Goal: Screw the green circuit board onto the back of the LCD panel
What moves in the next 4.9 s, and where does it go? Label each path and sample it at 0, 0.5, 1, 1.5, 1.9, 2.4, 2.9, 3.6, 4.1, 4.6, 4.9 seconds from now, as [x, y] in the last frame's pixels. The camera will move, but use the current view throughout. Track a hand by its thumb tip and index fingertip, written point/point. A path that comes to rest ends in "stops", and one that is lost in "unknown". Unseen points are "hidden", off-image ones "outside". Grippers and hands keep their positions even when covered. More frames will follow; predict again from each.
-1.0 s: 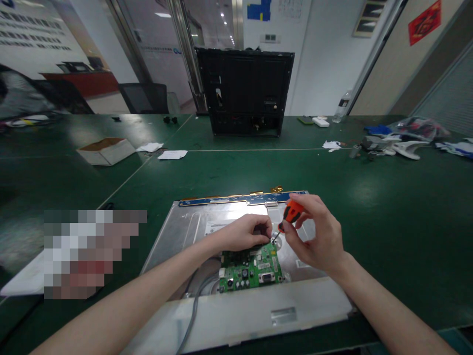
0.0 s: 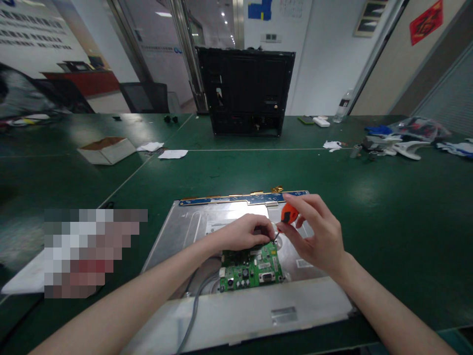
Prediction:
right hand: [283, 222]/[284, 198] [282, 222]/[289, 199] [285, 223]/[287, 199] [285, 223]/[288, 199] [283, 222]/[283, 196] [282, 223]/[284, 200] [283, 224]/[289, 199] [286, 222]/[286, 197] [285, 222]/[286, 203] [285, 223]/[289, 200] [284, 224]/[290, 205]

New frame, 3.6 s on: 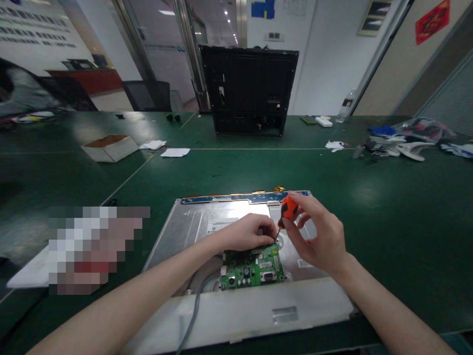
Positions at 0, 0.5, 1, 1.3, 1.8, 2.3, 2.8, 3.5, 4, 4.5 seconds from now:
right hand: [288, 221]/[289, 196] [287, 222]/[289, 203] [287, 222]/[292, 200] [286, 223]/[293, 205] [288, 225]/[293, 200] [287, 220]/[289, 201] [285, 222]/[290, 200] [284, 224]/[293, 203] stops

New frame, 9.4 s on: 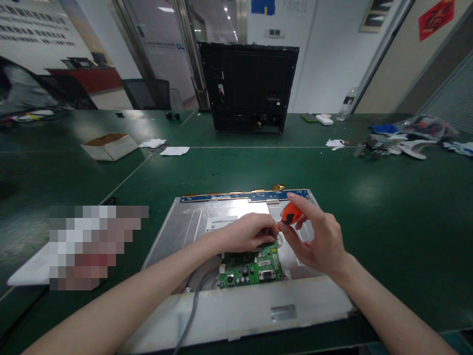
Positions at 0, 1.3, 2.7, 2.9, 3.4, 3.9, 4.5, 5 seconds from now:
orange and black screwdriver: [288, 218] [292, 219] [290, 217] [292, 217] [295, 218] stops
left hand: [274, 240]/[272, 242] [275, 243]/[274, 242] [274, 241]/[276, 244] [274, 240]/[274, 244] [272, 242]/[278, 242] [259, 223]/[267, 226] [229, 227]/[227, 227] [225, 222]/[228, 226]
right hand: [285, 223]/[288, 197] [288, 224]/[294, 198] [282, 222]/[290, 198] [281, 222]/[291, 198] [285, 222]/[299, 196] [284, 223]/[298, 198] [285, 222]/[297, 202] [284, 223]/[293, 202]

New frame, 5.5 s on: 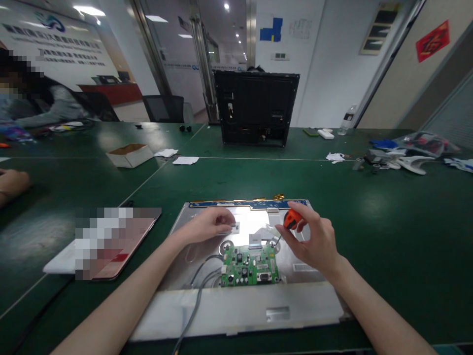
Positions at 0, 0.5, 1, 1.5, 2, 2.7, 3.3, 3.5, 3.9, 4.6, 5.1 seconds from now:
orange and black screwdriver: [290, 223] [288, 224] [292, 222] [292, 221] [289, 223] [296, 219] [307, 223] [297, 231] [289, 236] stops
left hand: [231, 228]/[233, 227] [240, 230]/[241, 233] [263, 258]/[267, 261] [281, 280]/[281, 285] [278, 276]/[279, 279] [296, 327]/[287, 331] [285, 320]/[291, 327] [283, 323]/[292, 327] [287, 325]/[293, 327] [290, 327]/[294, 327] [290, 327]/[294, 326]
right hand: [280, 227]/[287, 209] [279, 229]/[286, 209] [283, 225]/[291, 206] [282, 225]/[290, 206] [280, 227]/[287, 208] [285, 221]/[294, 201] [296, 225]/[317, 201] [289, 234]/[306, 210] [281, 240]/[290, 214] stops

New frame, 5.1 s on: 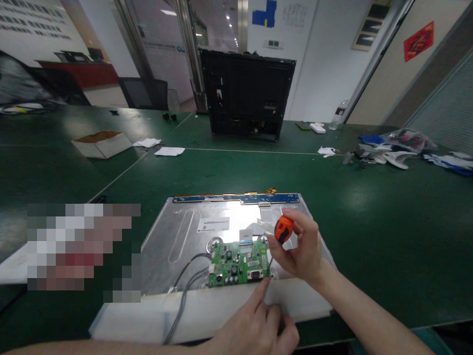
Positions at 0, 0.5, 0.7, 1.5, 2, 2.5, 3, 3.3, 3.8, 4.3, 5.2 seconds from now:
orange and black screwdriver: [282, 234] [282, 236] [281, 237] [281, 247] [285, 253] [285, 256] [285, 263] [283, 261] [292, 260] [286, 261] [287, 263]
left hand: [281, 324]/[285, 322] [282, 326]/[285, 322] [283, 328]/[286, 322] [278, 326]/[286, 323] [282, 329]/[287, 322] [282, 329]/[287, 324] [284, 331]/[288, 325] [285, 333]/[288, 324] [286, 333]/[287, 324] [284, 331]/[286, 324] [283, 329]/[287, 323]
right hand: [273, 239]/[283, 213] [273, 242]/[283, 216] [272, 243]/[281, 217] [271, 249]/[282, 227] [270, 251]/[278, 236] [283, 263]/[279, 246] [272, 264]/[273, 262] [279, 272]/[276, 250] [280, 262]/[285, 252] [291, 269]/[277, 247] [290, 273]/[278, 254]

